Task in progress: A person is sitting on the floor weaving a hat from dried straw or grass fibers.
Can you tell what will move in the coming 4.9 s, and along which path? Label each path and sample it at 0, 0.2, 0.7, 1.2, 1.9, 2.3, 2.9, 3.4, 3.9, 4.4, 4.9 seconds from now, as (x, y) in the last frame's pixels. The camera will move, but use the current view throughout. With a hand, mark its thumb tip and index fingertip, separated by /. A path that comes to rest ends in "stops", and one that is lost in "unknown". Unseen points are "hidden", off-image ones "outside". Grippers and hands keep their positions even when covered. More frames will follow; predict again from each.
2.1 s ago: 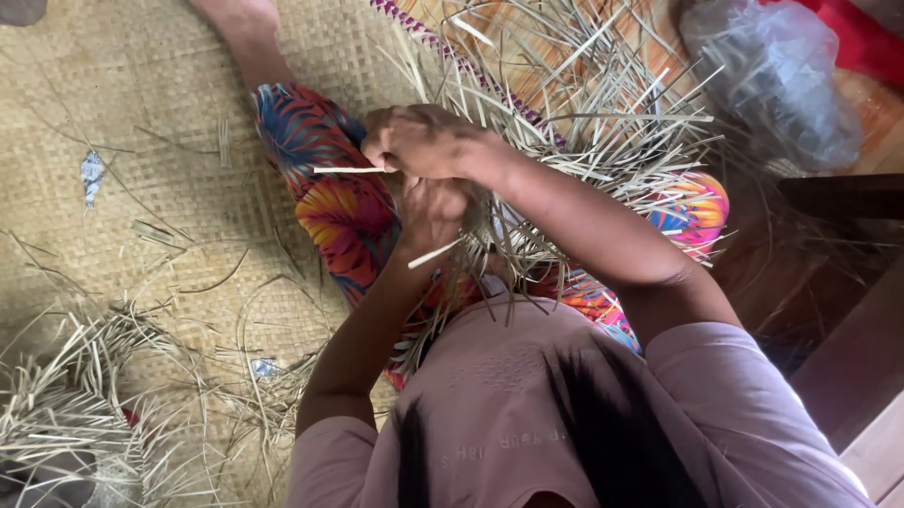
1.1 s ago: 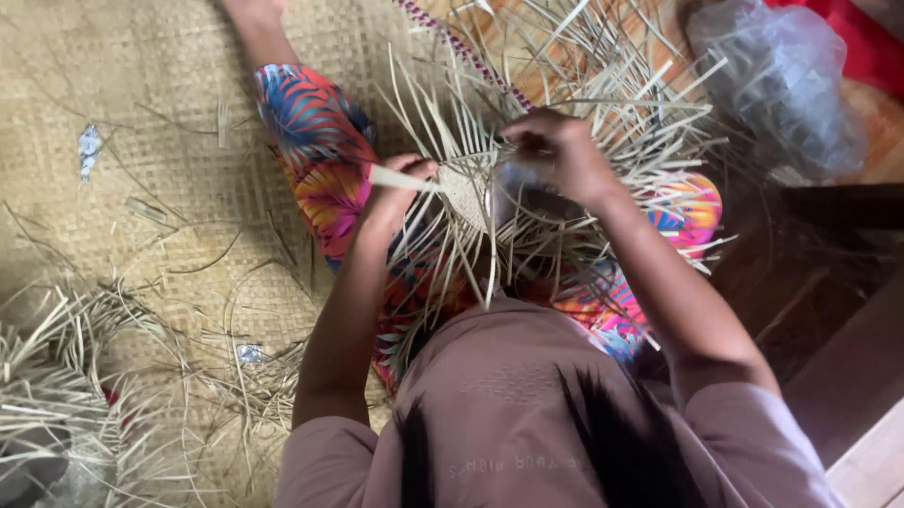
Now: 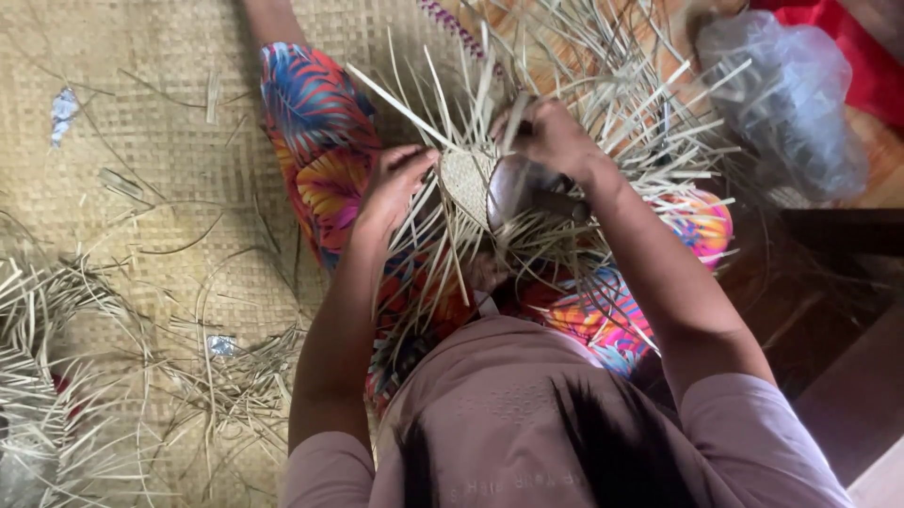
partly woven straw hat on a wooden mold: (486, 188) (485, 187) (483, 193) (492, 206) (502, 200) (500, 197) (489, 199) stops
left hand: (432, 156)/(437, 153) (433, 155)/(433, 156) (448, 147)/(438, 149) (449, 199)/(477, 180) (476, 166)/(456, 189) (477, 164)/(454, 189) (466, 161)/(441, 178) (451, 165)/(450, 160) (453, 171)/(449, 169) (449, 172)/(449, 161) (454, 178)/(449, 167)
right hand: (504, 146)/(492, 127) (487, 154)/(489, 144) (491, 149)/(504, 149) (497, 172)/(508, 169) (532, 199)/(547, 146) (526, 187)/(537, 156) (491, 164)/(493, 161) (455, 169)/(464, 166) (461, 176)/(459, 166) (467, 177)/(462, 172) (465, 170)/(461, 157)

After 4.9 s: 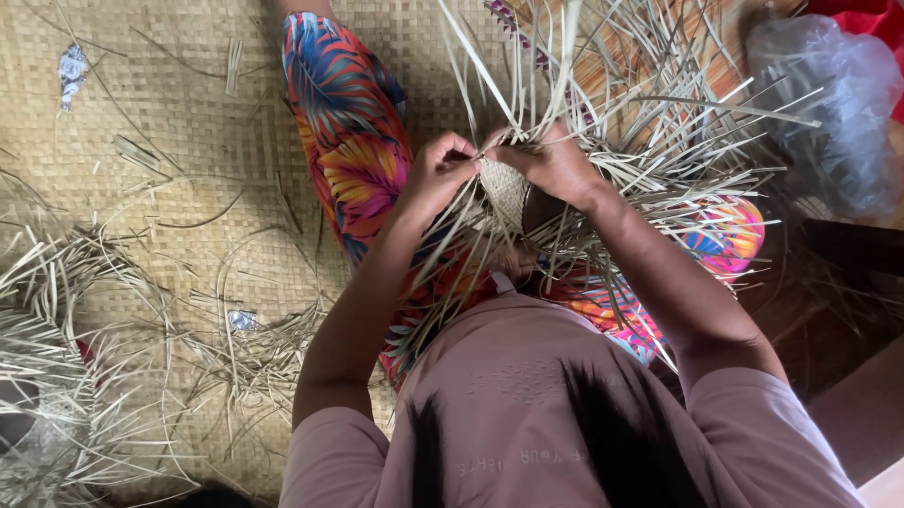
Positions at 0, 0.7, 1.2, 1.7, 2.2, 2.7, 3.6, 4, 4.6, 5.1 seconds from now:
partly woven straw hat on a wooden mold: (518, 196) (522, 194) (517, 189) (501, 180) (497, 176) (485, 184) (500, 157) (491, 166) (495, 169) (499, 170)
left hand: (478, 168)/(475, 156) (481, 165)/(479, 157) (478, 158)/(472, 155) (463, 144)/(453, 141) (456, 145)/(451, 149) (458, 152)/(452, 152) (478, 131)/(476, 124) (462, 131)/(453, 131) (464, 131)/(450, 136) (464, 136)/(458, 127)
right hand: (494, 162)/(492, 148) (486, 149)/(487, 137) (481, 158)/(491, 144) (476, 145)/(487, 144) (464, 152)/(465, 80) (445, 162)/(437, 144) (459, 117)/(478, 91) (447, 142)/(452, 112) (461, 121)/(464, 115) (464, 140)/(474, 117)

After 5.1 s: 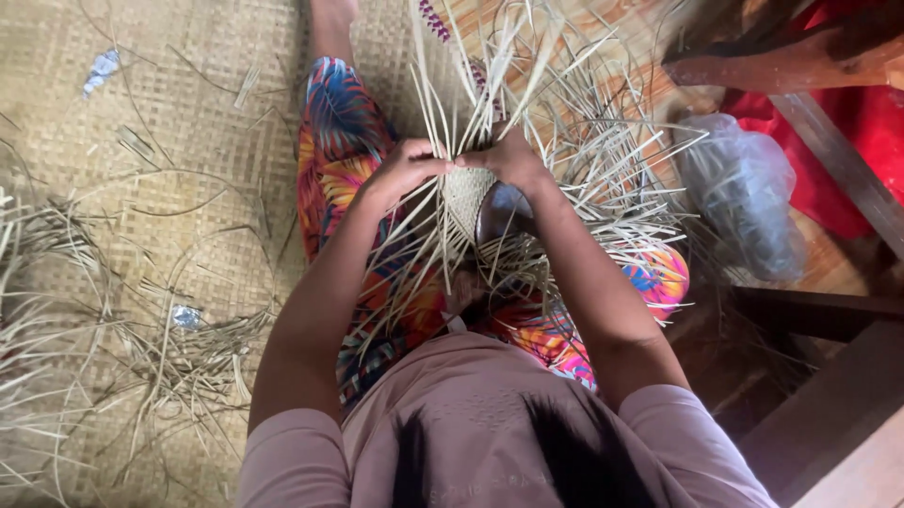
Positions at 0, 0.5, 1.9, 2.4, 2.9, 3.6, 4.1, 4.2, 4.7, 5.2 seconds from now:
left hand: (452, 168)/(447, 161) (458, 162)/(442, 168) (470, 162)/(461, 159) (483, 164)/(470, 161) (478, 168)/(474, 169) (477, 171)/(467, 174) (475, 174)/(476, 170) (472, 174)/(468, 175) (474, 178)/(474, 168) (467, 174)/(471, 170)
right hand: (453, 170)/(464, 153) (463, 172)/(465, 163) (478, 157)/(477, 148) (481, 170)/(493, 150) (475, 173)/(487, 155) (486, 170)/(487, 158) (481, 166)/(484, 152) (483, 166)/(484, 150) (480, 165)/(482, 157) (481, 167)/(483, 157)

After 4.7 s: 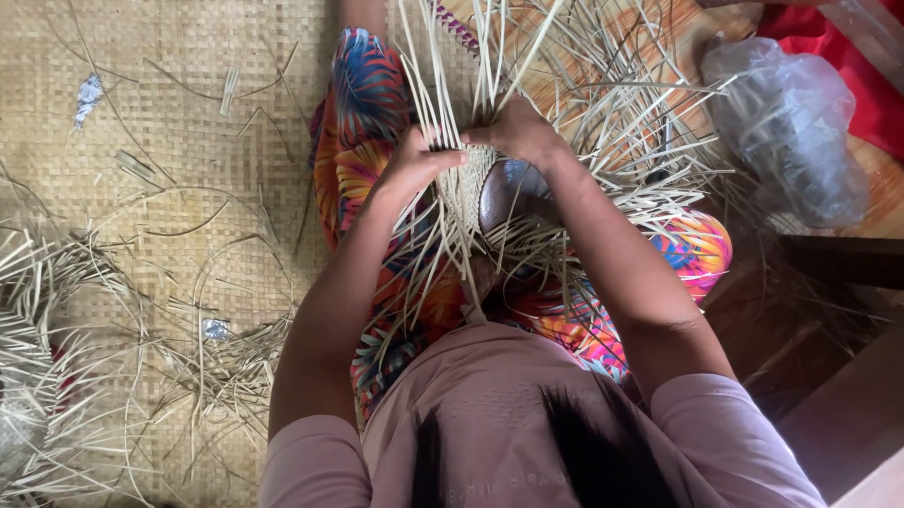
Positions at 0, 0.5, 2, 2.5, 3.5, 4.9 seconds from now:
left hand: (461, 159)/(461, 148) (456, 154)/(460, 148) (476, 142)/(463, 137) (476, 151)/(447, 135) (473, 158)/(460, 153) (488, 148)/(447, 119)
right hand: (466, 144)/(469, 134) (466, 146)/(468, 136) (475, 157)/(482, 143) (483, 135)/(485, 123) (474, 142)/(482, 128) (499, 134)/(496, 128)

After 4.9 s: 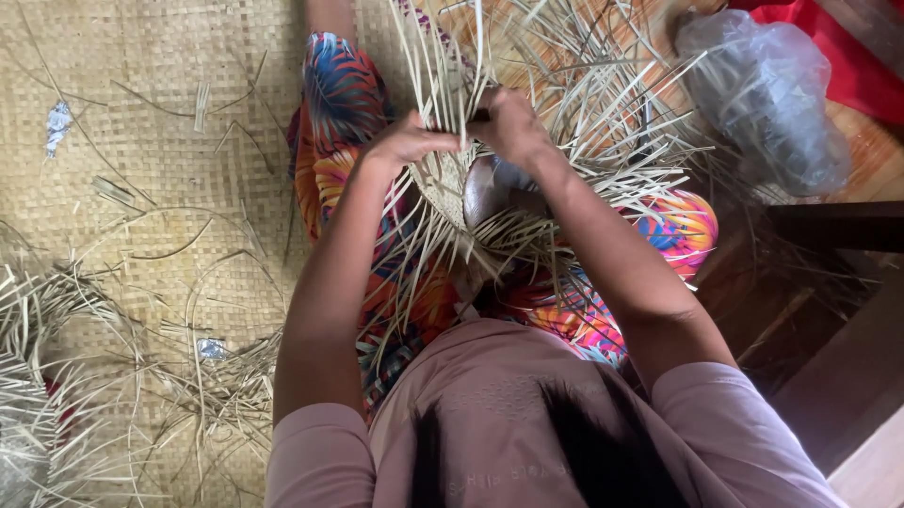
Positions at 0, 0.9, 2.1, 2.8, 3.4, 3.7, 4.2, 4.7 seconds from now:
partly woven straw hat on a wooden mold: (465, 186) (463, 182) (463, 189) (473, 192) (476, 193) (477, 190) (478, 195) (481, 198)
left hand: (462, 143)/(420, 119) (468, 143)/(426, 131) (461, 155)/(435, 141) (484, 152)/(445, 129) (479, 156)/(489, 132) (473, 155)/(473, 131) (472, 137)/(453, 114) (482, 150)/(472, 114)
right hand: (471, 129)/(468, 123) (470, 140)/(474, 129) (473, 149)/(473, 138) (488, 155)/(485, 142) (491, 139)/(484, 132) (493, 147)/(491, 143) (496, 157)/(492, 141) (499, 165)/(499, 148)

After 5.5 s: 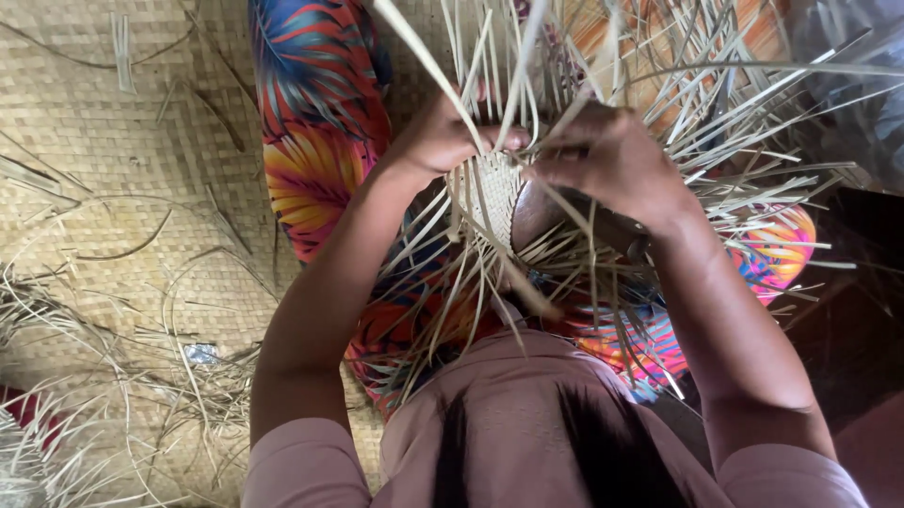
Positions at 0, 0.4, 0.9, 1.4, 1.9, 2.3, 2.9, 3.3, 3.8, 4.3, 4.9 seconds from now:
partly woven straw hat on a wooden mold: (504, 198) (505, 191) (531, 175) (536, 178) (518, 199) (517, 196) (535, 187) (522, 192) (511, 198) (500, 205) (499, 197)
left hand: (514, 143)/(509, 119) (519, 129)/(524, 105) (532, 140)/(537, 101) (534, 136)/(539, 111) (520, 137)/(531, 103) (520, 131)/(534, 96) (552, 134)/(532, 123) (544, 134)/(541, 124) (509, 130)/(511, 123) (499, 141)/(506, 128) (488, 142)/(479, 139)
right hand: (530, 172)/(533, 162) (528, 194)/(503, 168) (505, 233)/(511, 170) (505, 234)/(521, 171) (538, 179)/(518, 158) (531, 171)/(527, 164) (537, 159)/(540, 188) (528, 172)/(531, 164) (518, 168)/(510, 161) (505, 180)/(496, 165) (500, 191)/(502, 181)

